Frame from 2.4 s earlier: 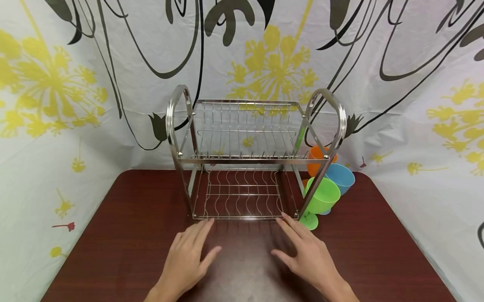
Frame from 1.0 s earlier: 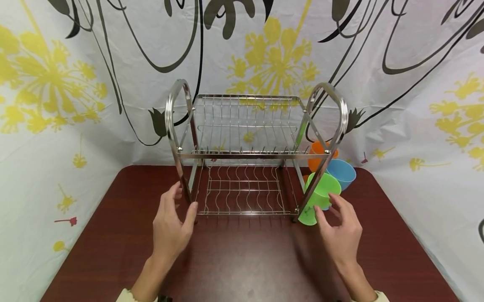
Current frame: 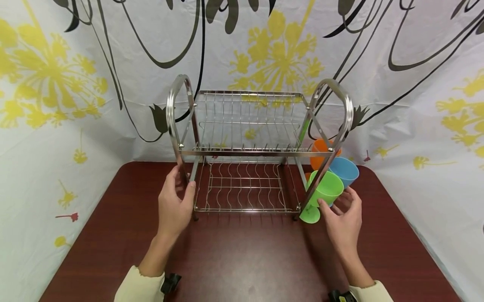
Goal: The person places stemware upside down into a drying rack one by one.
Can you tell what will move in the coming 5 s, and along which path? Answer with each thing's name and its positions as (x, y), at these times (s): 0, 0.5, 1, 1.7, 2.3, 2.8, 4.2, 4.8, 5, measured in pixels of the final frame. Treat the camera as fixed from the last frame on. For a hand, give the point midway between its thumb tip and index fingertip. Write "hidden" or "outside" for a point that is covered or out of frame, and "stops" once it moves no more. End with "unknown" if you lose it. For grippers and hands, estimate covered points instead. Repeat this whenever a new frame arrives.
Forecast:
green plastic goblet: (324, 192) (324, 192) (324, 192) (329, 196) (331, 201) (330, 202) (312, 202) (308, 200) (306, 199)
right hand: (337, 194) (331, 193) (332, 192) (339, 198) (342, 201) (341, 205) (324, 203) (320, 201) (317, 201)

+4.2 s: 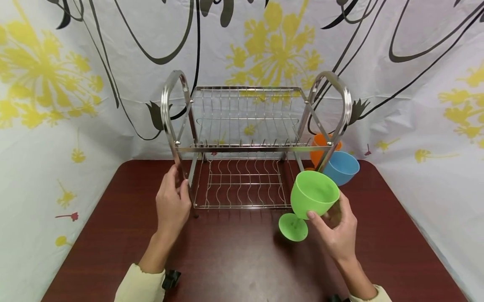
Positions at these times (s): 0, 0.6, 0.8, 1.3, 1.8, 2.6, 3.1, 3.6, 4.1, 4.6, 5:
green plastic goblet: (311, 199) (307, 197) (305, 196) (299, 193) (293, 192) (274, 195) (264, 195) (261, 197) (258, 199) stops
left hand: (186, 173) (186, 173) (185, 174) (183, 176) (201, 182) (221, 183) (230, 186) (237, 189) (242, 191) stops
right hand: (324, 199) (319, 197) (316, 198) (309, 196) (304, 198) (287, 201) (273, 201) (268, 202) (263, 206) (260, 208) (266, 204)

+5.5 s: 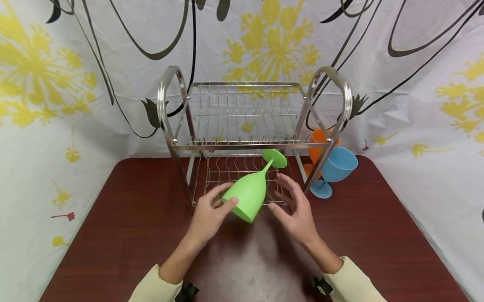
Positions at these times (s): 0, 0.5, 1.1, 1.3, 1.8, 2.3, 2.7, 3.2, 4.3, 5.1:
green plastic goblet: (251, 191) (254, 195) (258, 197) (259, 197) (262, 196) (271, 189) (277, 184) (282, 185) (316, 149) (309, 105)
left hand: (240, 192) (246, 196) (250, 198) (249, 197) (247, 197) (235, 191) (225, 187) (207, 180) (185, 174) (186, 172)
right hand: (279, 190) (278, 184) (272, 187) (272, 187) (273, 188) (276, 190) (281, 186) (286, 186) (321, 150) (311, 102)

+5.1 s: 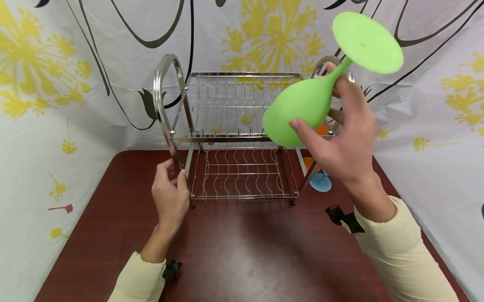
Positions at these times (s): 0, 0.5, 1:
green plastic goblet: (312, 97) (304, 88) (299, 86)
right hand: (314, 93) (306, 82) (301, 79)

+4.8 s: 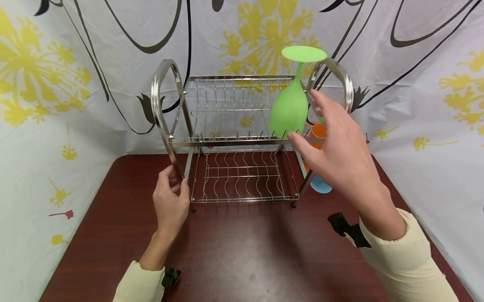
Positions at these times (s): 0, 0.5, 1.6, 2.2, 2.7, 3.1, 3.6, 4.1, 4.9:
blue plastic goblet: (321, 184) (321, 184) (321, 184) (321, 184) (334, 158) (333, 158) (333, 157) (334, 157) (338, 159)
right hand: (305, 113) (319, 125) (351, 142) (352, 151) (351, 153) (350, 154) (348, 155) (349, 156) (353, 155)

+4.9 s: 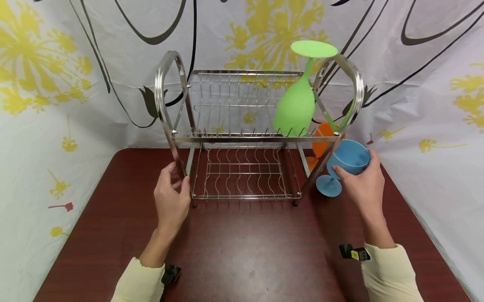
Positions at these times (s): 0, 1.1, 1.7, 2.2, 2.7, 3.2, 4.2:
blue plastic goblet: (347, 161) (353, 164) (353, 168) (352, 170) (345, 174) (325, 175) (299, 177)
right hand: (358, 156) (363, 162) (364, 166) (362, 169) (356, 172) (339, 173) (311, 179)

